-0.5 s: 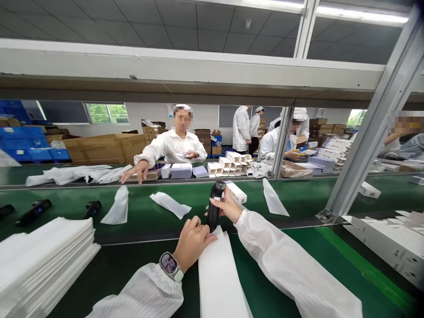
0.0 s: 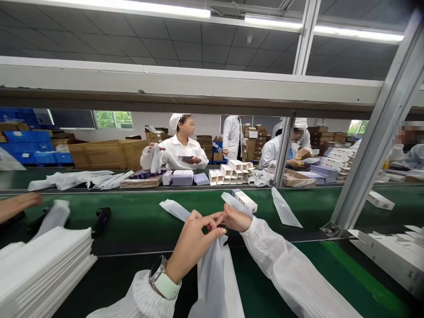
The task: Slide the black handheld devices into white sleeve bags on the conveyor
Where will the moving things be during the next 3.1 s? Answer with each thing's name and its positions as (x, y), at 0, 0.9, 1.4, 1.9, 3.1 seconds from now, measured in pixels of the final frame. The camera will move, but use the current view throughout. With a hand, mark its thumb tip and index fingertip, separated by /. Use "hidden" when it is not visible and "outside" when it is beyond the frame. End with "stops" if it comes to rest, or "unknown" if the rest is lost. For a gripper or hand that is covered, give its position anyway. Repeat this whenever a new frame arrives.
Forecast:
black handheld device: (101, 219) (101, 219) (101, 219) (137, 206) (213, 212)
white sleeve bag: (212, 276) (229, 206) (310, 203) stops
white sleeve bag: hidden (218, 287) hidden hidden (217, 255)
left hand: (224, 228)/(217, 238) (215, 250)/(209, 254) unknown
right hand: (223, 205)/(214, 229) (225, 198)/(227, 195) (138, 239)/(138, 227) (152, 207)/(156, 197) (213, 216)/(212, 198)

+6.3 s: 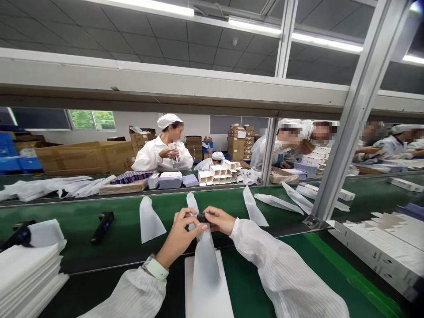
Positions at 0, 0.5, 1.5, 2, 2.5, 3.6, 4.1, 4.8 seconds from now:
black handheld device: (102, 227) (102, 227) (102, 227) (144, 209) (203, 220) (213, 223) (212, 226) hidden
white sleeve bag: (206, 261) (213, 263) (282, 199) stops
white sleeve bag: hidden hidden (209, 294) (209, 294) (213, 303) (211, 295) (216, 267) (220, 212)
left hand: (206, 226)/(201, 234) (217, 211)/(209, 225) (206, 268)/(203, 258) (200, 244)/(199, 243) (200, 245)/(203, 248) (205, 249)/(201, 253) (207, 227)/(203, 235) (203, 228)/(201, 230)
right hand: (206, 214)/(203, 217) (233, 228)/(209, 221) (170, 216)/(164, 210) (172, 207)/(175, 196) (214, 213)/(224, 191) (211, 211)/(217, 194) (208, 213)/(204, 222) (215, 208)/(214, 205)

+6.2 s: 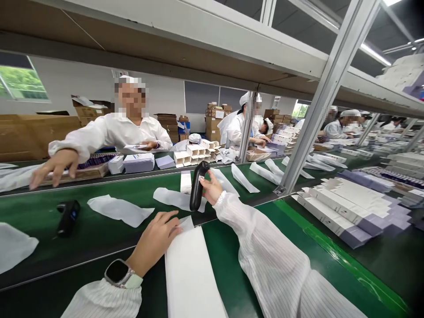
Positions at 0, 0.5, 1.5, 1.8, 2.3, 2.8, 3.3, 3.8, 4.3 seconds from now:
black handheld device: (198, 185) (177, 187) hidden hidden hidden hidden hidden hidden hidden
black handheld device: (68, 217) (68, 217) (68, 217) (122, 202) (184, 178) (197, 191) (189, 196) (186, 192) hidden
white sleeve bag: (192, 269) (192, 248) (180, 191) (220, 184) stops
white sleeve bag: hidden hidden (184, 258) (184, 258) (187, 265) (194, 268) (191, 266) (192, 249) (159, 253)
left hand: (181, 225)/(181, 227) (181, 208)/(178, 218) (185, 236)/(178, 238) (183, 232)/(182, 232) (183, 233)/(182, 235) (181, 232)/(181, 233) (180, 232)/(180, 233) (182, 213)/(174, 223) (166, 193)/(164, 195)
right hand: (199, 177)/(204, 168) (180, 193)/(178, 192) (180, 188)/(181, 178) (123, 200)/(129, 191) (182, 181)/(192, 165) (190, 198)/(197, 168) (188, 198)/(194, 172) (184, 191)/(183, 188) (178, 237)/(165, 209)

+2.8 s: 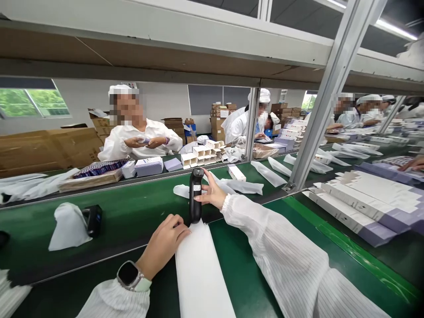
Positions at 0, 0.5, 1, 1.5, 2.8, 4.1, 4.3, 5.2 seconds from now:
black handheld device: (195, 194) (189, 199) (186, 196) hidden hidden hidden hidden hidden
black handheld device: (93, 220) (93, 220) (93, 220) (93, 220) (200, 187) hidden hidden hidden
black handheld device: (3, 238) (3, 238) (3, 238) (3, 238) (3, 238) (3, 238) (3, 238) (158, 188)
white sleeve bag: (201, 269) (198, 267) (197, 250) (164, 254) (167, 194) stops
white sleeve bag: hidden hidden hidden hidden (184, 272) (213, 177) (217, 183) (224, 183)
left hand: (189, 234)/(189, 235) (189, 234)/(188, 236) (188, 216)/(182, 226) (172, 197)/(171, 198) (189, 234)/(189, 237) (186, 216)/(185, 218) (192, 233)/(188, 235) (181, 233)/(183, 236)
right hand: (196, 200)/(201, 171) (194, 201)/(199, 175) (189, 194)/(189, 191) (185, 239)/(173, 212) (198, 191)/(205, 167) (213, 180)/(215, 171) (221, 180)/(225, 171) (185, 192)/(191, 177)

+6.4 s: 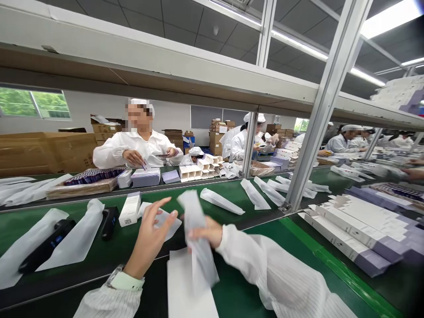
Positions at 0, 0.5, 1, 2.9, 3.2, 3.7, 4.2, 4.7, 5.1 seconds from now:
black handheld device: (46, 246) (46, 246) (46, 246) (46, 246) (46, 246) (176, 213) (192, 217) hidden hidden
white sleeve bag: (197, 238) (254, 196) stops
white sleeve bag: (189, 296) (188, 273) hidden (206, 245) (200, 199) (208, 197) stops
white sleeve bag: hidden hidden hidden hidden (193, 288) (192, 288) (195, 291) (184, 272) (208, 204)
left hand: (179, 216)/(177, 208) (189, 253)/(184, 257) unknown
right hand: (191, 231)/(188, 221) (176, 205)/(177, 191) unknown

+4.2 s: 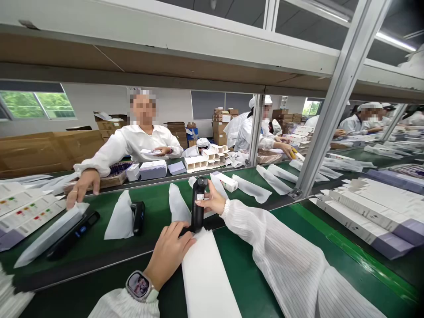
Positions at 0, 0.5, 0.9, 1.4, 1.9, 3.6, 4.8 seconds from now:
black handheld device: (138, 217) (138, 217) (138, 217) (174, 202) (205, 198) hidden hidden
black handheld device: (73, 235) (73, 235) (73, 235) (73, 235) (73, 235) (190, 203) (198, 208)
white sleeve bag: (207, 276) (195, 260) (214, 192) (233, 184) (233, 184) hidden hidden
white sleeve bag: hidden hidden (202, 259) (202, 258) (205, 274) (248, 186) (248, 186)
left hand: (193, 239)/(191, 240) (193, 217)/(188, 225) (195, 231)/(191, 239) (192, 240)/(192, 246) (191, 240)/(188, 243) (193, 238)/(193, 240) (194, 231)/(186, 240)
right hand: (195, 203)/(199, 182) (195, 220)/(192, 233) (208, 166)/(206, 172) (167, 215)/(168, 211) (197, 202)/(203, 176) (179, 203)/(181, 191) (191, 200)/(193, 188)

